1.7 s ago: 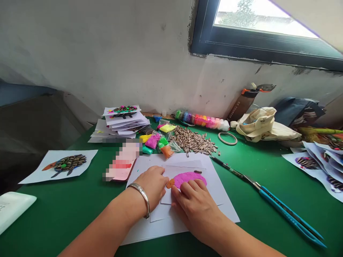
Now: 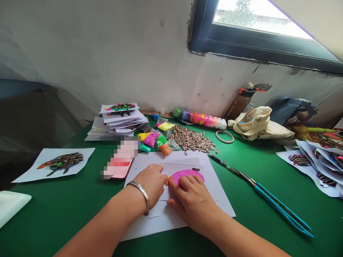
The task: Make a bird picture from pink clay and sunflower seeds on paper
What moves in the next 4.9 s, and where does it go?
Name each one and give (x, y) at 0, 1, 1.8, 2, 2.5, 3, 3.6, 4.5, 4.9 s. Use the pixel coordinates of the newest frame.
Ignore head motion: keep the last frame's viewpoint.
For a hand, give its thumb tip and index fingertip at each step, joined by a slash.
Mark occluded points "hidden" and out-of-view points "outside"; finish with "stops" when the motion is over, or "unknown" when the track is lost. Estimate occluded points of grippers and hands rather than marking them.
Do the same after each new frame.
small paper with pink clay bird: (188, 182) (188, 182) (187, 183) (186, 183) (188, 183) (196, 185) stops
bag of black clay: hidden hidden (145, 127) (145, 127) (145, 127) (160, 139) (189, 161) (184, 175) (184, 179)
left hand: (161, 187)/(165, 184) (161, 187)/(164, 184) (163, 188)/(167, 184) (164, 189)/(167, 186) (157, 147)/(157, 148) (158, 120)/(155, 116) (191, 166)/(191, 147) (190, 174)/(188, 172) (190, 175)/(190, 177)
right hand: (171, 199)/(169, 183) (169, 198)/(168, 182) (189, 174)/(187, 166) (189, 174)/(186, 169) (193, 172)/(186, 173) (194, 171)/(189, 173) (208, 155)/(197, 156) (196, 171)/(194, 172) (197, 168)/(193, 174)

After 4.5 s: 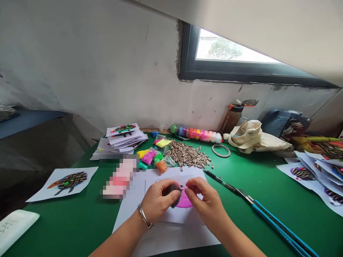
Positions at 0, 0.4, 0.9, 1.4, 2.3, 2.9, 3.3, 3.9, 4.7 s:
bag of black clay: (173, 193) (172, 197) (171, 204) (172, 202) (173, 200) (174, 202) (173, 202) (159, 183) (154, 174)
left hand: (180, 192)/(180, 190) (180, 193)/(181, 195) (185, 197)/(180, 202) (181, 193)/(178, 198) (184, 195)/(179, 201) (185, 198)/(182, 203) (184, 199)/(182, 203) (170, 177)/(166, 181) (161, 171)/(161, 172)
right hand: (186, 189)/(186, 190) (186, 186)/(183, 192) (184, 199)/(186, 209) (184, 193)/(186, 198) (182, 197)/(180, 194) (181, 200)/(186, 202) (182, 203)/(189, 205) (191, 184)/(189, 184) (189, 184)/(188, 183)

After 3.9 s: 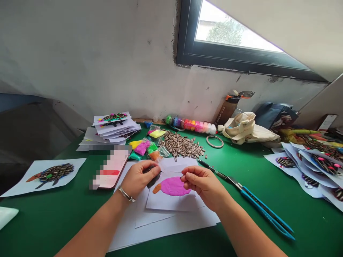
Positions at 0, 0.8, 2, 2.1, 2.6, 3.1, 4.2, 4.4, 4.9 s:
bag of black clay: (153, 173) (148, 165) stops
left hand: (164, 168)/(160, 172) (155, 161)/(155, 162) (157, 179)/(163, 176) (158, 184)/(162, 182) (158, 199)/(163, 187) (160, 197)/(160, 188) (160, 195)/(161, 195) stops
right hand: (186, 174)/(184, 174) (184, 174)/(182, 173) (182, 174)/(183, 180) (182, 174)/(184, 179) (184, 173)/(184, 176) (186, 170)/(186, 174) (187, 171)/(184, 169) (175, 181)/(170, 183) (165, 187)/(163, 191)

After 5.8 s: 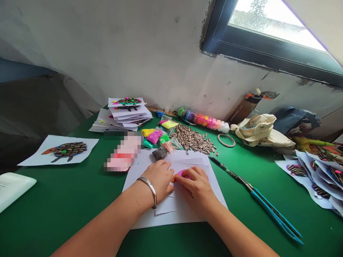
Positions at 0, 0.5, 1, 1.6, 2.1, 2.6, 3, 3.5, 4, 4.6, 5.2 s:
right hand: (182, 182)/(173, 180) (185, 179)/(177, 177) (202, 170)/(197, 170) (201, 169)/(199, 172) (197, 170)/(193, 170) (177, 179)/(172, 187) (175, 181)/(173, 187) (176, 180)/(172, 183) (179, 177)/(173, 181) (182, 187)/(176, 188) (184, 188)/(175, 187)

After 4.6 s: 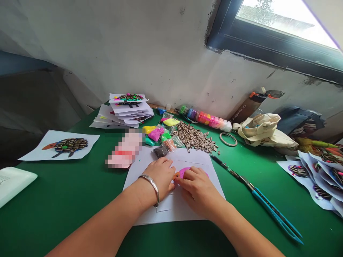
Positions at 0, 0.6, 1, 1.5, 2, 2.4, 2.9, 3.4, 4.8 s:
single sunflower seed: hidden hidden (185, 182) (189, 176) (192, 171) (195, 167) (195, 165) (201, 160) (202, 160)
left hand: (173, 184)/(172, 177) (173, 184)/(173, 177) (173, 185)/(173, 177) (172, 183)/(173, 177) (172, 183)/(173, 177) (173, 186)/(173, 174) (166, 200)/(174, 177) (165, 197)/(173, 176) unknown
right hand: (183, 185)/(176, 186) (185, 186)/(176, 185) (190, 181)/(180, 181) (177, 177)/(173, 182) (178, 176)/(173, 181) (198, 166)/(193, 167) (198, 164)/(193, 164) (203, 159)/(199, 158) (205, 157)/(199, 158)

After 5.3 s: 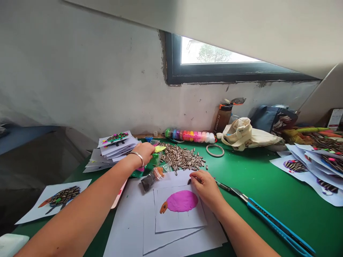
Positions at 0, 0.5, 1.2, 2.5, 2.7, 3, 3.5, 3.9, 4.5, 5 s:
bag of green clay: (154, 160) (175, 178) (173, 193) (171, 191) (170, 191) (171, 197) (170, 196) (171, 196) (163, 187) (157, 178)
left hand: (153, 156)/(154, 155) (173, 177)/(173, 176) (183, 196)/(180, 193) (179, 195)/(176, 201) (178, 196)/(174, 201) (179, 203)/(178, 204) (178, 201)/(177, 203) (178, 202)/(177, 204) (175, 191)/(171, 194) (165, 175)/(163, 180)
right hand: (193, 177)/(188, 177) (191, 175)/(186, 175) (186, 184)/(183, 183) (182, 195)/(176, 191) (182, 196)/(174, 193) (182, 199)/(181, 204) (182, 198)/(183, 204) (181, 200)/(186, 203) (189, 183)/(194, 188) (193, 177)/(195, 178)

